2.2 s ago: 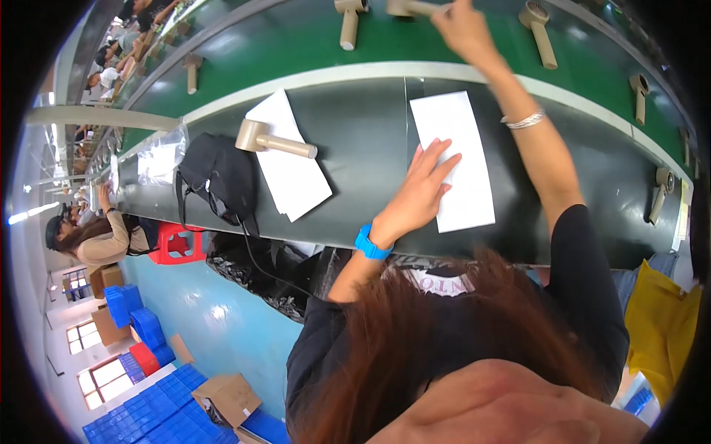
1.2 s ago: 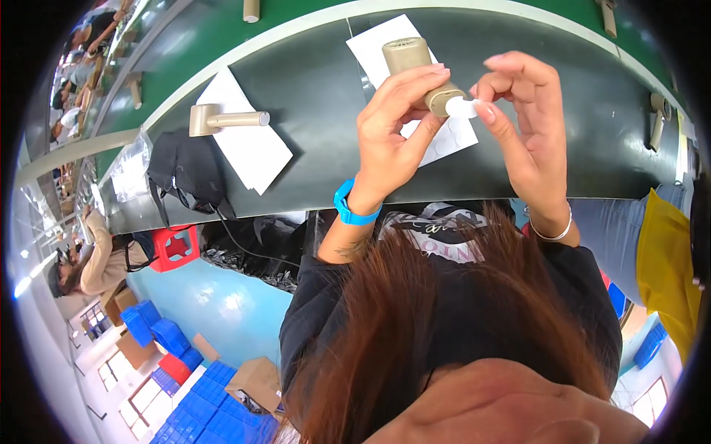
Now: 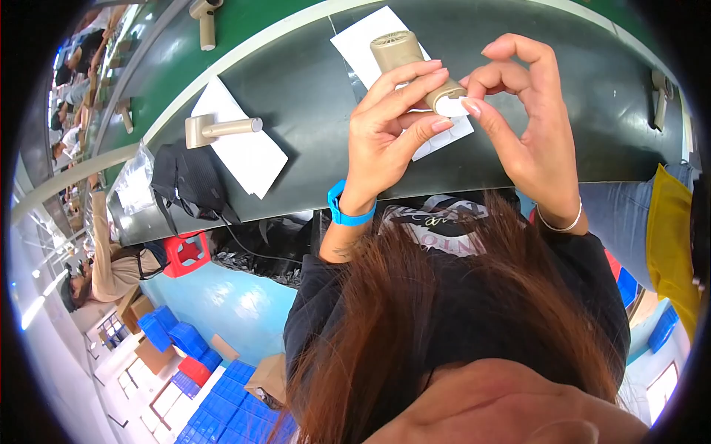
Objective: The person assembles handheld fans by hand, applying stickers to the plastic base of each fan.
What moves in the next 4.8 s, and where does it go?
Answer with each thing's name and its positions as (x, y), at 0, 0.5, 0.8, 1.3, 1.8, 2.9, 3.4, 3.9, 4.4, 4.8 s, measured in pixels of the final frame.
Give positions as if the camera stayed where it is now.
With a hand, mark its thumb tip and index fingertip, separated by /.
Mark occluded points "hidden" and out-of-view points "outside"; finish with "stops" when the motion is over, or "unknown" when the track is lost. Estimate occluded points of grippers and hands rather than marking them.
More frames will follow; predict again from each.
beige handheld fan: (413, 69) (412, 70) (415, 70) (397, 68) outside (232, 5) stops
beige handheld fan: hidden hidden hidden hidden outside outside outside outside outside (376, 17)
white sticker sheet: (403, 84) (403, 84) (403, 84) (403, 84) (437, 61) (460, 79) (461, 76) (447, 73) stops
white oval sticker: (451, 107) (450, 108) (459, 108) (429, 104) outside (250, 17) (250, 17) (250, 17) hidden hidden
white oval sticker: hidden hidden hidden hidden hidden hidden hidden outside outside (453, 9)
left hand: (446, 120)/(444, 74) (447, 121)/(446, 78) (455, 121)/(453, 79) (432, 117)/(421, 80) outside (471, 128)/(456, 61) (471, 128)/(459, 60) (458, 113)/(445, 55) (437, 29)/outside (410, 50)/(391, 16)
right hand: (468, 103)/(485, 46) (470, 104)/(487, 49) (482, 105)/(493, 44) (480, 88)/(493, 28) (443, 101)/(443, 61) (476, 85)/(474, 77) (479, 82)/(479, 74) outside outside (472, 16)/(470, 1)

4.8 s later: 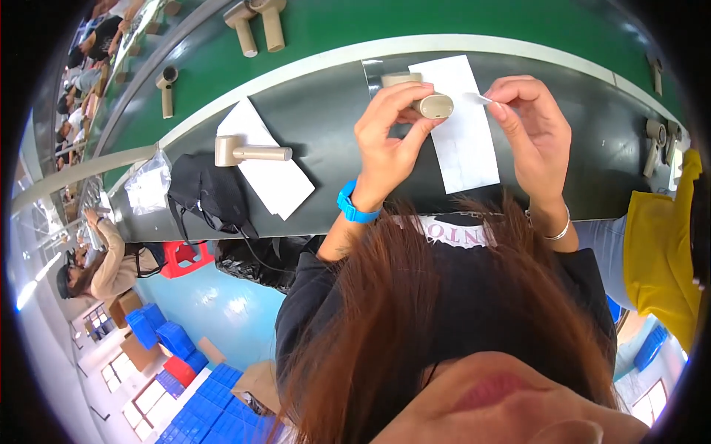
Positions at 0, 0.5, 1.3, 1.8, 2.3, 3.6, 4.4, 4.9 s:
beige handheld fan: (418, 95) (373, 101) (381, 109) (384, 105) hidden (369, 120) outside outside
beige handheld fan: (271, 21) (271, 21) (271, 21) (271, 21) (271, 21) (271, 21) (182, 67) (196, 50)
white oval sticker: (479, 99) (459, 111) (415, 130) (417, 130) (414, 132) (389, 126) (466, 3) outside
left hand: (435, 116)/(426, 87) (402, 117)/(362, 75) (408, 143)/(399, 111) (409, 140)/(404, 113) unknown
right hand: (492, 107)/(493, 93) (469, 116)/(472, 100) (431, 126)/(444, 89) (430, 126)/(445, 94) (428, 126)/(443, 98) (428, 119)/(417, 73) outside (489, 62)/(477, 43)

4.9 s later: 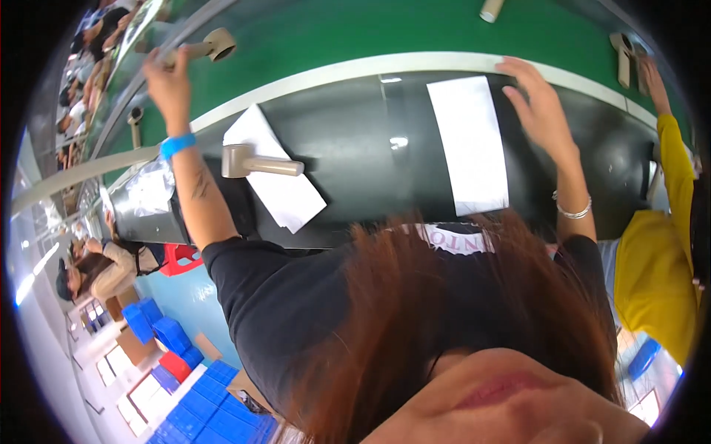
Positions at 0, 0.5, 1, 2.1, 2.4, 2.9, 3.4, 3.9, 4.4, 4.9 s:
beige handheld fan: (203, 49) (357, 178) (439, 188) (444, 140) (451, 146) (450, 145) (450, 144) (449, 146) stops
left hand: (176, 52)/(169, 52) (351, 74)/(380, 77) (459, 106)/(462, 119) (456, 162)/(452, 130) (461, 181)/(461, 138) (459, 180)/(461, 140) (460, 182)/(461, 139) (460, 183)/(463, 144) (467, 184)/(469, 150) (466, 185)/(471, 152)
right hand: (512, 87)/(502, 66) (487, 168)/(485, 156) (483, 159)/(483, 151) (498, 169)/(514, 143) (485, 171)/(503, 144) (486, 172)/(504, 147) (484, 171)/(502, 148) (483, 173)/(501, 150) (489, 174)/(507, 152) (491, 178)/(518, 152)

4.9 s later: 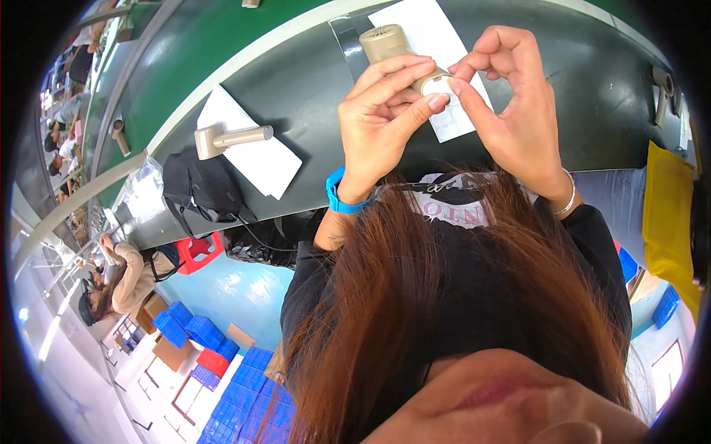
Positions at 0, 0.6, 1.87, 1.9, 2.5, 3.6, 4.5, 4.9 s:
beige handheld fan: (403, 61) (386, 55) (165, 44) stops
beige handheld fan: hidden hidden hidden hidden outside (428, 58) (433, 59) (434, 58)
white oval sticker: (438, 88) (396, 75) outside stops
white oval sticker: hidden hidden hidden hidden (511, 65) (459, 85) (463, 86) (465, 87)
left hand: (435, 99)/(430, 62) (409, 83)/(394, 53) (442, 96)/(440, 56) (444, 96)/(442, 56) outside (450, 102)/(444, 55) (454, 100)/(454, 58) (455, 103)/(454, 59)
right hand: (456, 81)/(476, 42) (463, 43)/(474, 14) (474, 73)/(474, 67) (475, 73)/(475, 67) (520, 64)/(523, 65) (476, 84)/(488, 50) (482, 86)/(496, 55) (483, 86)/(495, 57)

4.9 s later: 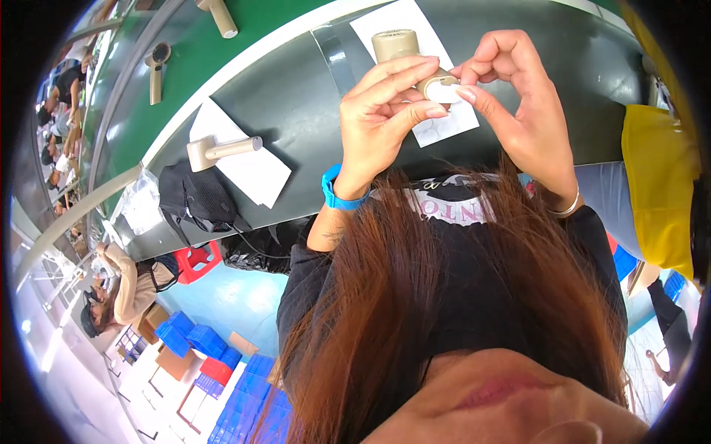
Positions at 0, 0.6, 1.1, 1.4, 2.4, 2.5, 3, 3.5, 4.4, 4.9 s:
beige handheld fan: (412, 64) (415, 67) (416, 66) (413, 67) (384, 61) (378, 58) outside hidden hidden hidden
beige handheld fan: hidden hidden hidden hidden hidden hidden hidden outside (372, 44) (373, 53)
white oval sticker: (443, 92) (446, 95) (443, 95) (441, 95) (394, 82) (386, 79) (448, 5) hidden hidden hidden
left hand: (436, 108)/(432, 64) (438, 110)/(434, 67) (437, 108)/(435, 69) (437, 106)/(436, 70) (377, 82)/(380, 69) (377, 81)/(372, 68) outside outside (374, 42)/(344, 21) (384, 64)/(350, 40)
right hand: (462, 89)/(472, 60) (464, 92)/(478, 60) (464, 92)/(477, 59) (464, 94)/(475, 57) (409, 78)/(383, 55) (403, 74)/(378, 53) outside outside (420, 94)/(421, 87) (446, 89)/(447, 85)

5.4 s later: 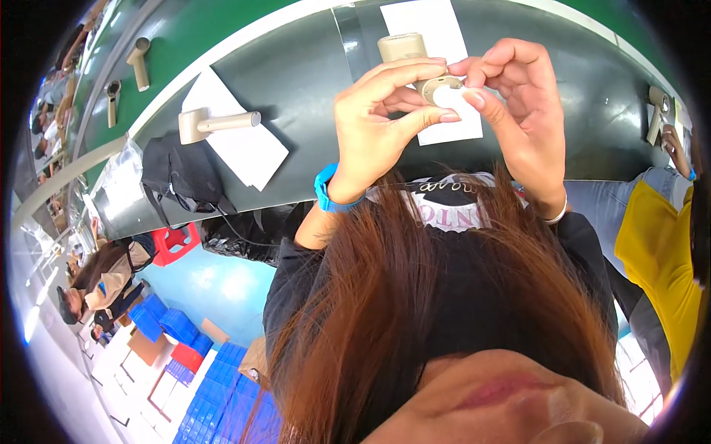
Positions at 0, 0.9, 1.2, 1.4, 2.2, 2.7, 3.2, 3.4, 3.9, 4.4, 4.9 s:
beige handheld fan: (418, 67) (420, 72) (426, 73) (425, 72) (427, 73) (431, 75) (431, 75) (434, 75) (435, 74) (412, 75) (384, 74)
white oval sticker: (449, 98) (449, 103) (453, 103) (454, 103) (454, 102) (458, 102) (459, 104) (464, 106) (470, 107) (435, 96) (401, 94)
left hand: (441, 110)/(434, 65) (444, 116)/(446, 72) (446, 117)/(448, 77) (446, 117)/(448, 78) (449, 117)/(450, 75) (445, 107)/(454, 76) (444, 112)/(454, 82) (448, 112)/(458, 84) (454, 113)/(464, 88) (416, 96)/(423, 72) (420, 94)/(397, 75)
right hand: (469, 93)/(486, 56) (468, 97)/(483, 66) (469, 100)/(485, 68) (471, 100)/(488, 69) (471, 100)/(488, 71) (479, 102)/(491, 61) (479, 103)/(491, 60) (483, 104)/(499, 56) (488, 101)/(511, 55) (438, 100)/(413, 63) (411, 89)/(397, 68)

